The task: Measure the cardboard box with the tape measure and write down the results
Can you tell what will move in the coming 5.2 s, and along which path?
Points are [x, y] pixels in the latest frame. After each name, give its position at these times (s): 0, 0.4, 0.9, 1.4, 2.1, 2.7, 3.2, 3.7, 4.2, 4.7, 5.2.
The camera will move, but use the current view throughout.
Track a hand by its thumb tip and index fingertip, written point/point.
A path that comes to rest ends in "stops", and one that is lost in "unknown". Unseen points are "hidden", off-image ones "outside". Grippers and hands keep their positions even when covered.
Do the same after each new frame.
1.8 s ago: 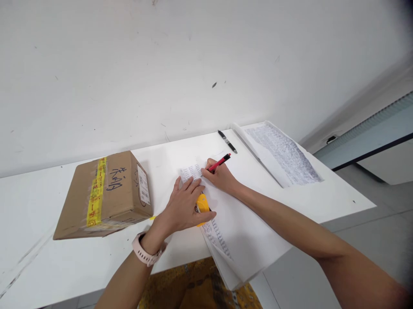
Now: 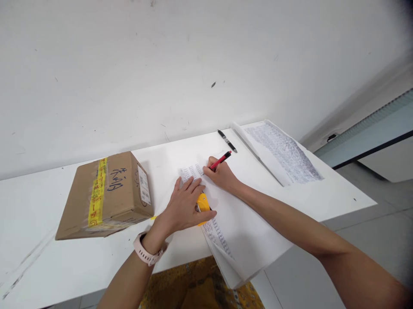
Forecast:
yellow tape measure: [203, 208] [203, 207] [202, 208] [203, 208] [203, 208] [203, 208] [171, 286] outside [106, 263] [120, 304] outside
red pen: [219, 161] [219, 161] [218, 161] [218, 161] [218, 161] [201, 180] stops
right hand: [204, 169]/[212, 171] [205, 168]/[214, 170] [205, 169]/[213, 170] [205, 169]/[213, 170] [206, 169]/[213, 170] [212, 165]/[197, 160] [167, 260]/[165, 256] [55, 203]/[98, 196] [91, 166]/[107, 169] [85, 170]/[110, 171] [82, 155]/[102, 165]

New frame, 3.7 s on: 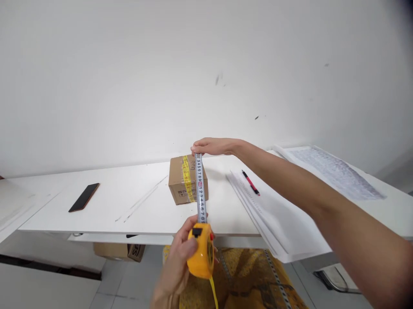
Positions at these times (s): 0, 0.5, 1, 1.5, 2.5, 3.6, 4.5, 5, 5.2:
yellow tape measure: [201, 250] [190, 200] [201, 216] [190, 219] [155, 174] [157, 177] [160, 226] [165, 203] [177, 197]
cardboard box with yellow tape: [188, 179] [188, 179] [188, 179] [188, 179] [188, 179] [188, 179] [188, 180] [184, 171] [184, 166]
left hand: [197, 235]/[205, 217] [182, 183]/[194, 188] [191, 194]/[201, 195] [187, 200]/[196, 199] [158, 162]/[164, 167] [161, 169]/[167, 170] [159, 221]/[163, 208] [162, 197]/[168, 191] [173, 189]/[178, 185]
right hand: [190, 153]/[201, 157] [181, 153]/[189, 156] [181, 154]/[191, 157] [185, 144]/[192, 151] [202, 166]/[206, 174] [200, 169]/[205, 175] [201, 191]/[192, 167] [190, 167]/[186, 159] [189, 154]/[187, 151]

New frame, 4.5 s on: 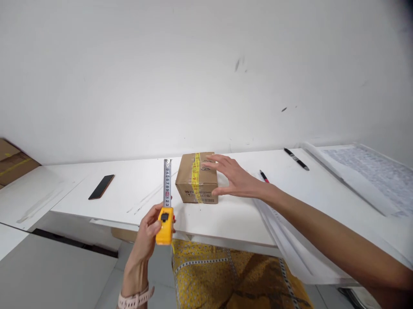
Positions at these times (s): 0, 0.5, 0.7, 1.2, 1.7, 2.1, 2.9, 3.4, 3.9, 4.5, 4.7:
yellow tape measure: [165, 226] [171, 203] [183, 198] [191, 188] [190, 187] [189, 188] [184, 195] [211, 248] [272, 210] [269, 188] [268, 191]
red pen: [265, 178] [265, 178] [265, 178] [265, 178] [265, 178] [265, 178] [265, 178] [265, 178] [265, 178] [265, 178] [305, 163]
cardboard box with yellow tape: [197, 178] [193, 168] [194, 163] [194, 160] [194, 157] [193, 157] [194, 160] [188, 162] stops
left hand: [164, 221]/[170, 206] [168, 197]/[175, 189] [179, 189]/[185, 184] [189, 178]/[193, 177] [190, 180]/[193, 176] [189, 182]/[192, 178] [183, 191]/[186, 184] [210, 244]/[213, 224] [283, 209]/[263, 174] [278, 193]/[274, 178] [274, 201]/[275, 182]
right hand: [210, 193]/[202, 166] [199, 165]/[196, 155] [199, 151]/[197, 148] [200, 146]/[189, 138] [201, 143]/[189, 142] [200, 142]/[189, 139] [199, 146]/[191, 138] [227, 164]/[214, 157] [279, 186]/[267, 183] [284, 171]/[286, 174] [268, 173]/[264, 168]

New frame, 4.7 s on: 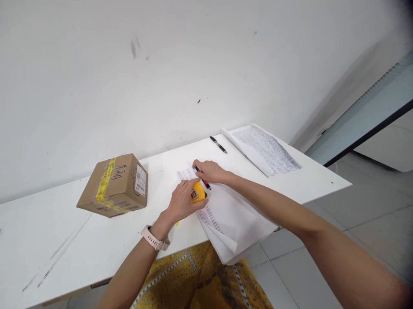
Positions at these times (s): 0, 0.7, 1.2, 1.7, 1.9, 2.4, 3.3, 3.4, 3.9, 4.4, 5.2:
red pen: [203, 177] [208, 162] [209, 161] [207, 163] [208, 163] stops
left hand: [204, 202]/[202, 182] [202, 210]/[200, 185] stops
right hand: [197, 172]/[194, 168] [199, 162]/[199, 169] [197, 169]/[203, 170] [198, 172]/[206, 173] stops

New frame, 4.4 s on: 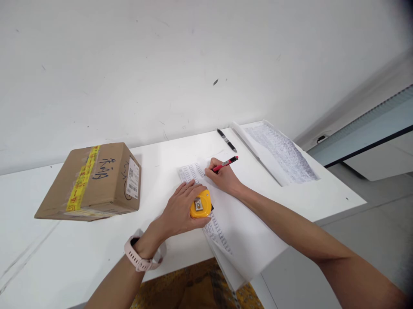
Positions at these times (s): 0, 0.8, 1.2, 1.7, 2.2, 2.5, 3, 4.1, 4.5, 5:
yellow tape measure: [201, 204] [201, 204] [201, 204] [201, 204] [201, 204] [196, 199] outside [70, 290] [74, 290] outside
red pen: [223, 164] [223, 163] [223, 163] [224, 162] [199, 184] stops
right hand: [206, 171]/[215, 173] [206, 171]/[215, 173] [206, 171]/[215, 173] [208, 169]/[216, 171] [217, 165]/[201, 159] [209, 166]/[200, 165] [120, 263]/[150, 239] [92, 166]/[98, 166] [80, 161]/[93, 164] [121, 148]/[123, 147]

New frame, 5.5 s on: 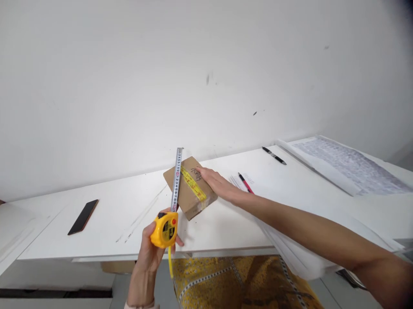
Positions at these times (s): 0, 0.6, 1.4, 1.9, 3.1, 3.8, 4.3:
yellow tape measure: [165, 230] [144, 239] [139, 251] [149, 250] [170, 241] [212, 271] [218, 272]
cardboard box with yellow tape: [190, 186] [191, 197] [191, 197] [191, 197] [200, 199] [202, 188] [199, 186]
left hand: [159, 219]/[171, 210] [142, 225]/[161, 217] [136, 234]/[157, 233] [145, 236]/[165, 234] [166, 234]/[176, 220] [204, 267]/[208, 240] [211, 266]/[214, 243]
right hand: [200, 169]/[193, 169] [218, 158]/[210, 158] [197, 173]/[193, 172] [199, 174]/[198, 175] [213, 192]/[206, 181] [205, 156]/[192, 152] [204, 160]/[188, 164]

